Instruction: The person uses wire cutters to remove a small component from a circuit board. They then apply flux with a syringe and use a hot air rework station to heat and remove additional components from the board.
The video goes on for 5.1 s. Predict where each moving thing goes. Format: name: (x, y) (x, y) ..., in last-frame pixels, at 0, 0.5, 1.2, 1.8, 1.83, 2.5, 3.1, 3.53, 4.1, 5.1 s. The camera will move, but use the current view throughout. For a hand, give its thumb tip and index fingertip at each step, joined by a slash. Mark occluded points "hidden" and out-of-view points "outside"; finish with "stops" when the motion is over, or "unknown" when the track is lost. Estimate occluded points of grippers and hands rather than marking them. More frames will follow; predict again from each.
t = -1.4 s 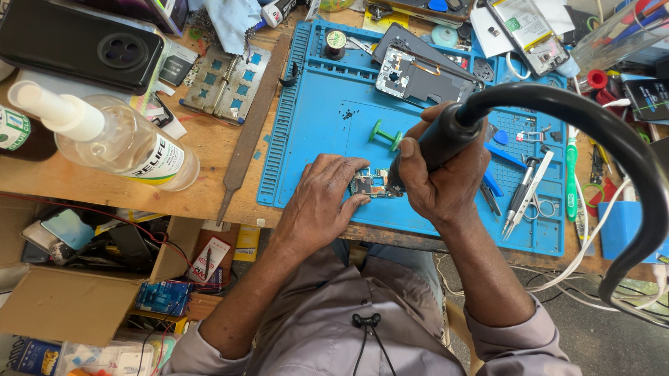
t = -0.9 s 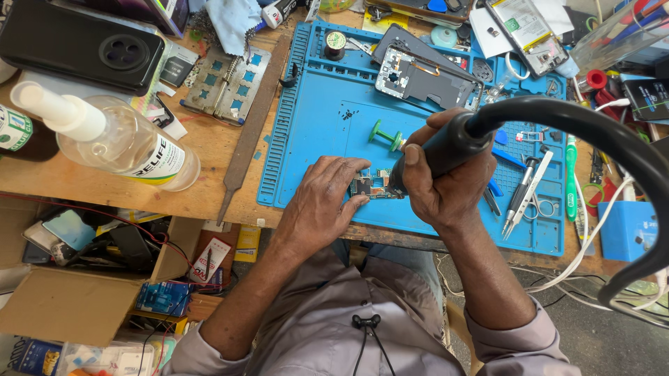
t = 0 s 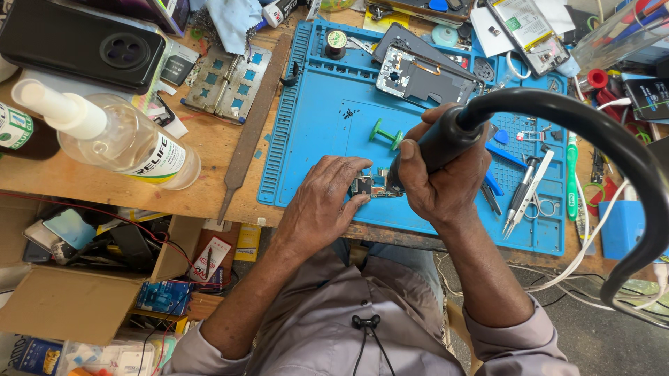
black hot air gun handpiece: (431, 149) (435, 149) (436, 150) (433, 150) (433, 150) (576, 227) (238, 191) (296, 192) (310, 195) (333, 192)
silver metal tweezers: (533, 191) (533, 191) (533, 191) (533, 191) (533, 191) (533, 191) (533, 191) (533, 191) (533, 183) (465, 206)
left hand: (366, 200)/(368, 161) (365, 198)/(366, 161) (364, 197)/(365, 161) (364, 197)/(366, 162) (364, 198)/(365, 162) (371, 232)/(369, 200) (243, 220)/(275, 204) (304, 219)/(320, 206) (327, 216)/(340, 212) (348, 210)/(355, 202)
right hand: (406, 138)/(433, 118) (410, 138)/(438, 116) (411, 140)/(440, 115) (407, 141)/(434, 116) (407, 141)/(434, 117) (511, 243)/(576, 253) (498, 291)/(484, 288) (516, 228)/(547, 191) (529, 248)/(558, 203) (414, 222)/(418, 216)

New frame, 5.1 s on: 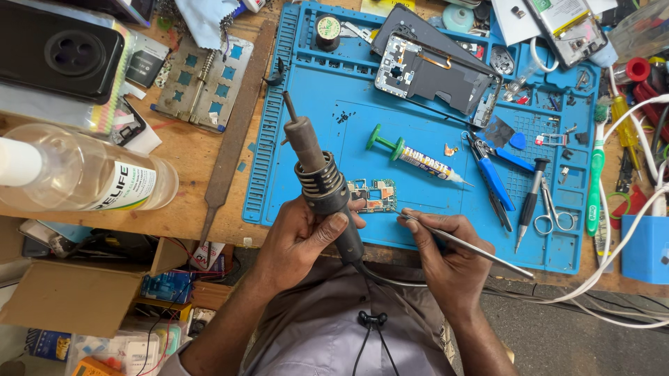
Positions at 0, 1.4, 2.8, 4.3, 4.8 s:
black hot air gun handpiece: (328, 196) (331, 194) (331, 193) (576, 277) (575, 200)
silver metal tweezers: (470, 247) (463, 249) (463, 249) (547, 179) (547, 179)
left hand: (343, 219)/(353, 205) (348, 216)/(356, 200) (348, 214)/(354, 199) (593, 338)/(591, 311) (347, 180)/(343, 161)
right hand: (415, 224)/(420, 218) (411, 223)/(417, 218) (411, 222)/(417, 216) (548, 294)/(573, 290) (628, 195)/(646, 178)

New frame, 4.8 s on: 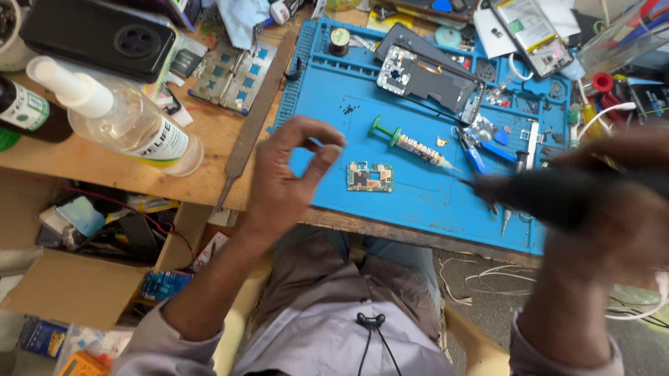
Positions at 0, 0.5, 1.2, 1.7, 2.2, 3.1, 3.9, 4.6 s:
black hot air gun handpiece: (559, 198) (462, 141) (440, 139) stops
left hand: (350, 168)/(348, 150) (352, 200)/(354, 158) (353, 202)/(354, 160) (354, 204)/(355, 159) stops
right hand: (605, 191)/(621, 177) (428, 145)/(455, 107) (406, 144)/(422, 117) stops

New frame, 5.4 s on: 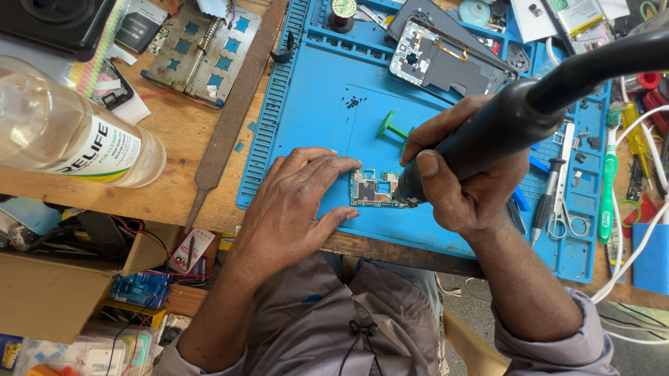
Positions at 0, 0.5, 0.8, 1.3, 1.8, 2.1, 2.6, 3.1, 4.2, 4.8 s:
right hand: (426, 151)/(444, 122) (429, 151)/(447, 119) (429, 151)/(450, 118) (426, 153)/(446, 120) (426, 153)/(448, 121) (425, 155)/(448, 121) (429, 151)/(450, 116) (435, 148)/(456, 110) (431, 148)/(450, 115) (431, 150)/(452, 116)

